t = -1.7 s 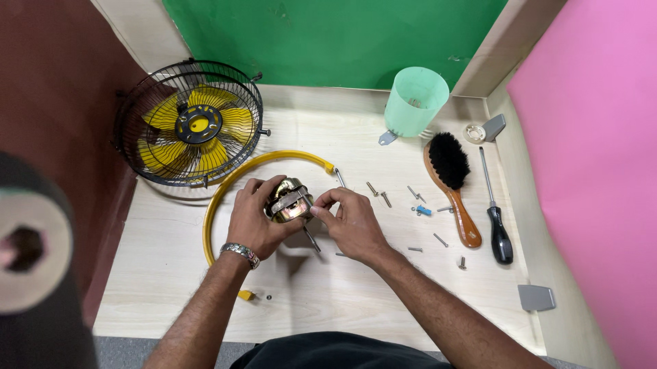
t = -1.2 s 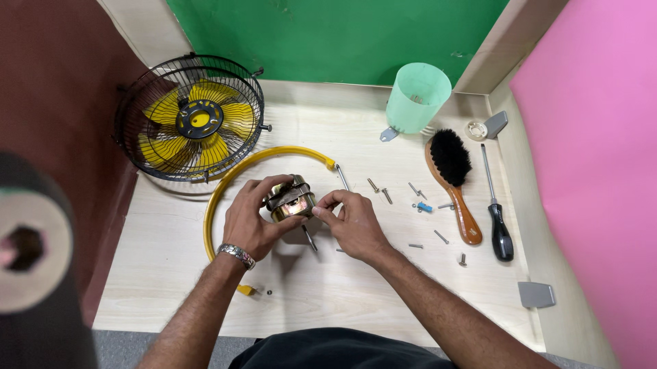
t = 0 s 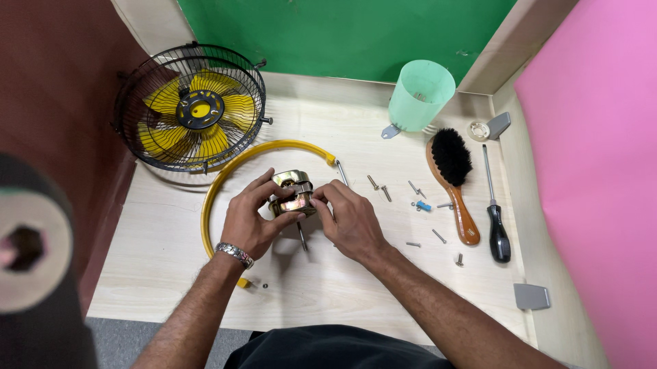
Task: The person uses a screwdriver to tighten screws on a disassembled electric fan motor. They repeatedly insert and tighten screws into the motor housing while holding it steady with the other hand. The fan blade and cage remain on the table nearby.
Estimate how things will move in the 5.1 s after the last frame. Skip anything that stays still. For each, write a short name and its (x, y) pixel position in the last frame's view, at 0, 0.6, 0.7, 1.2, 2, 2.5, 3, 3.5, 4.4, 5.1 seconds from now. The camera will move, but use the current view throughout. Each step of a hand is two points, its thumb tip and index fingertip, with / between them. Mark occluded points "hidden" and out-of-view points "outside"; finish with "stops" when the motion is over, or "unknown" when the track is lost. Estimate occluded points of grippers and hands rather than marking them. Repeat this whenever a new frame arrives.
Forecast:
left hand: (303, 216)/(292, 195) (301, 217)/(290, 197) (301, 219)/(289, 199) (302, 218)/(290, 197) (301, 222)/(290, 200) (282, 220)/(300, 193) (306, 228)/(299, 195) (302, 220)/(302, 198) (299, 216)/(299, 195) (296, 212)/(295, 191)
right hand: (315, 203)/(316, 201) (317, 203)/(320, 200) (317, 207)/(317, 203) (319, 205)/(321, 199) (323, 194)/(327, 195) (424, 221)/(428, 217) (412, 211)/(416, 208) (413, 206)/(419, 205) (314, 193)/(313, 195) (316, 189)/(318, 193)

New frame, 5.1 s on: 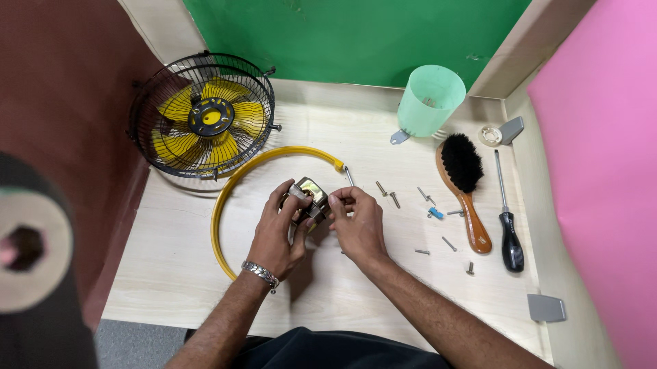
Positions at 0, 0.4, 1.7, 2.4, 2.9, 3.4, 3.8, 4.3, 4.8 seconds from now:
black-handled Phillips screwdriver: (350, 178) (350, 178) (350, 178) (350, 178) (350, 178) (350, 178) (350, 178) (350, 178) (368, 221)
right hand: (329, 197)/(330, 201) (324, 203)/(327, 208) (328, 207)/(327, 209) (328, 208)/(327, 209) (330, 208)/(329, 210) (331, 208)/(331, 206) (330, 207)/(333, 210) (329, 203)/(329, 219) (357, 197)/(360, 199)

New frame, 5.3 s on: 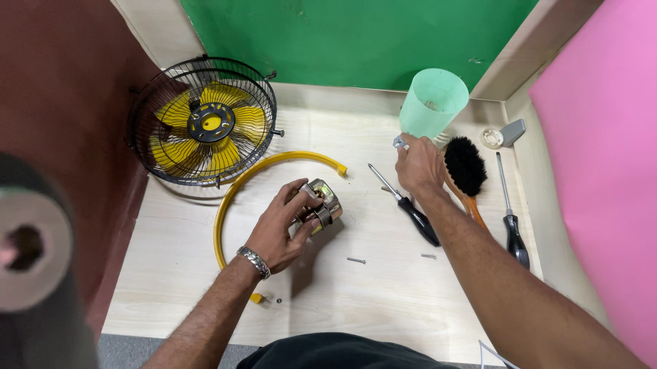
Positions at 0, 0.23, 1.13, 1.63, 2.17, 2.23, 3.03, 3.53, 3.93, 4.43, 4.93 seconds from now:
right hand: (399, 152)/(403, 139) (396, 152)/(398, 144) (360, 188)/(359, 181) (336, 210)/(337, 206) (335, 211)/(334, 206) (336, 211)/(334, 206) (335, 205)/(333, 206) stops

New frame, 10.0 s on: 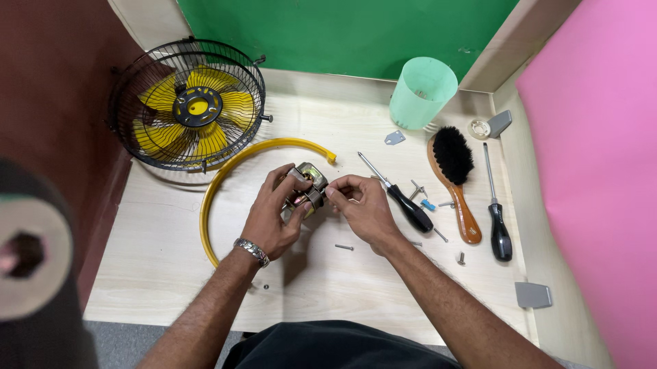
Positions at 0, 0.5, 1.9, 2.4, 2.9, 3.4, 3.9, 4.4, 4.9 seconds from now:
right hand: (327, 193)/(326, 194) (327, 194)/(327, 195) (324, 192)/(325, 202) (326, 196)/(324, 196) (322, 191)/(325, 192) (321, 192)/(327, 197) (321, 184)/(323, 202) (318, 183)/(323, 190) (321, 189)/(322, 191)

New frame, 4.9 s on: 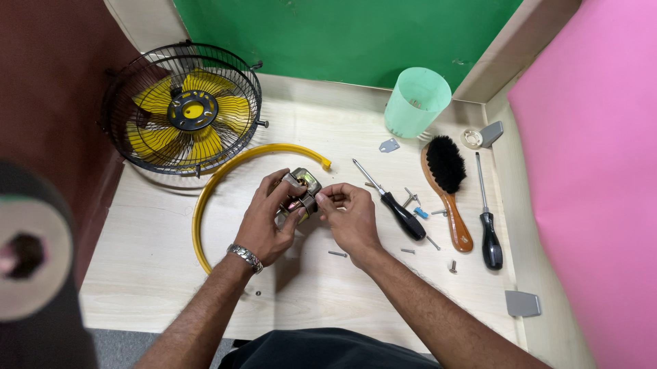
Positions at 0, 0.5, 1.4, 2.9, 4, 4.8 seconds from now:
right hand: (316, 197)/(317, 198) (317, 198)/(318, 200) (319, 197)/(318, 198) (321, 200)/(319, 197) (317, 192)/(317, 208) (316, 192)/(317, 212)

